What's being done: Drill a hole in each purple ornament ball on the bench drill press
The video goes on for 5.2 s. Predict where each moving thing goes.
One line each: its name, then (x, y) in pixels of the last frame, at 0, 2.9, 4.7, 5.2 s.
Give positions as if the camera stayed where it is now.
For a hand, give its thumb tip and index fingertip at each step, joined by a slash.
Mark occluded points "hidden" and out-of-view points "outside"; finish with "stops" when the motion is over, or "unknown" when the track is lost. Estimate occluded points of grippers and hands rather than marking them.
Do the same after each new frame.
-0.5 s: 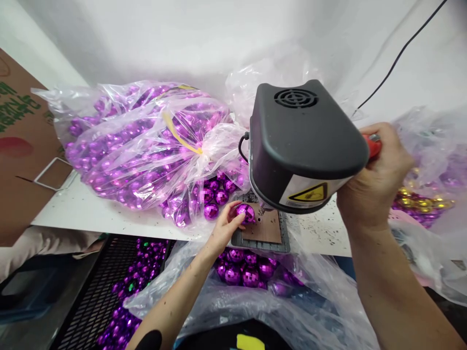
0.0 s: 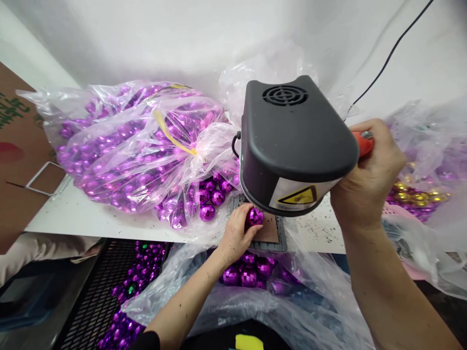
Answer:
red drill press feed handle: (363, 144) hidden (364, 236) (345, 247)
purple ornament ball: (255, 218) (244, 260) hidden hidden
left hand: (259, 223)/(256, 208) (227, 217)/(228, 199) (266, 227)/(260, 208) (268, 226)/(263, 210)
right hand: (329, 131)/(333, 145) (349, 127)/(338, 144) (329, 218)/(329, 209) (313, 233)/(315, 231)

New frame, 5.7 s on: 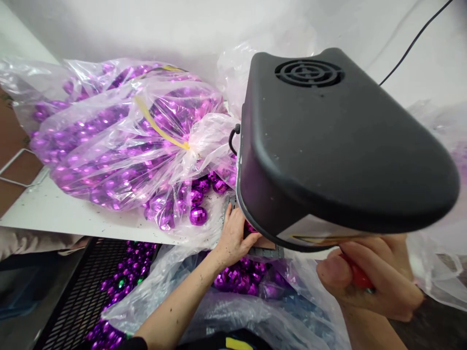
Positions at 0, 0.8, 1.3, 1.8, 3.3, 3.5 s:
red drill press feed handle: (358, 273) (345, 270) (331, 262) (390, 263) (413, 151) (416, 150)
purple ornament ball: (219, 186) (219, 186) (219, 186) (219, 186) (235, 216) (245, 217)
left hand: (264, 232)/(258, 215) (264, 232)/(260, 213) (263, 232)/(260, 212) (262, 230)/(258, 212) (237, 216)/(236, 199) (249, 225)/(245, 208)
right hand: (322, 246)/(323, 247) (315, 248)/(318, 249) (307, 242)/(309, 243) (347, 242)/(344, 224) (369, 128)/(357, 149) (369, 131)/(359, 151)

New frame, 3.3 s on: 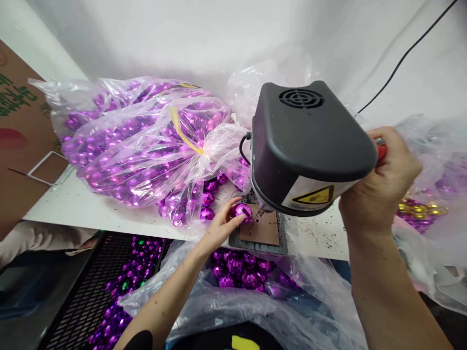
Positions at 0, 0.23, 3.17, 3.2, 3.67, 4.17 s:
purple ornament ball: (243, 213) (252, 215) (258, 222) (259, 220) (246, 261) hidden
left hand: (246, 212)/(244, 198) (256, 221)/(252, 206) (271, 225)/(267, 212) (271, 225)/(267, 212) (251, 266)/(249, 230) (213, 203)/(213, 188)

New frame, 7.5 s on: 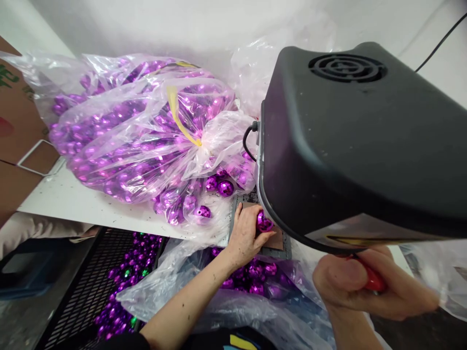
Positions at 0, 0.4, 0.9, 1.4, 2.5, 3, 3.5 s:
red drill press feed handle: (370, 276) (407, 252) outside outside outside outside (385, 279)
purple ornament ball: (264, 221) (263, 222) (240, 262) hidden hidden hidden hidden
purple ornament ball: (225, 188) (225, 188) (225, 188) (226, 187) (264, 221) stops
left hand: (271, 230)/(267, 209) (273, 231)/(268, 211) (247, 273)/(249, 235) (232, 194)/(229, 177) (267, 228)/(264, 210) (267, 229)/(269, 211) (271, 233)/(268, 211)

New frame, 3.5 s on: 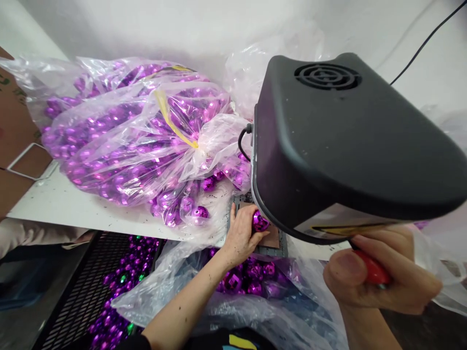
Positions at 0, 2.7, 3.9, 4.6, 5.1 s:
red drill press feed handle: (372, 269) (446, 201) (446, 192) (452, 183) (435, 152)
purple ornament ball: (201, 214) (201, 211) hidden (206, 197) (206, 197)
left hand: (268, 232)/(265, 210) (200, 217)/(203, 203) (236, 190)/(240, 181) (225, 207)/(238, 210) (241, 214)/(242, 203)
right hand: (328, 245)/(338, 234) (414, 183)/(376, 172) (417, 170)/(375, 172) (402, 154)/(374, 164) (380, 131)/(365, 148)

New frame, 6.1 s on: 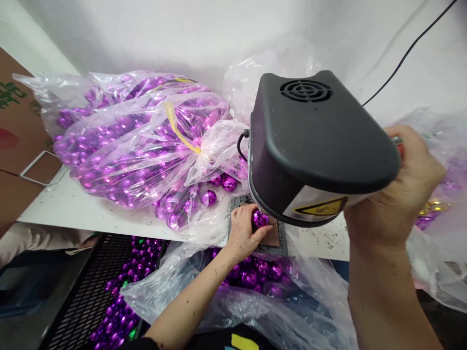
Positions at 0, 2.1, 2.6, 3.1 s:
red drill press feed handle: (399, 150) (406, 183) hidden hidden
purple ornament ball: (209, 199) (209, 199) (208, 198) (225, 209)
left hand: (269, 225)/(265, 211) (266, 233)/(262, 211) (214, 208)/(221, 193) (230, 214)/(229, 199)
right hand: (363, 132)/(349, 151) (382, 182)/(357, 177) (373, 144)/(356, 159) (370, 137)/(352, 154)

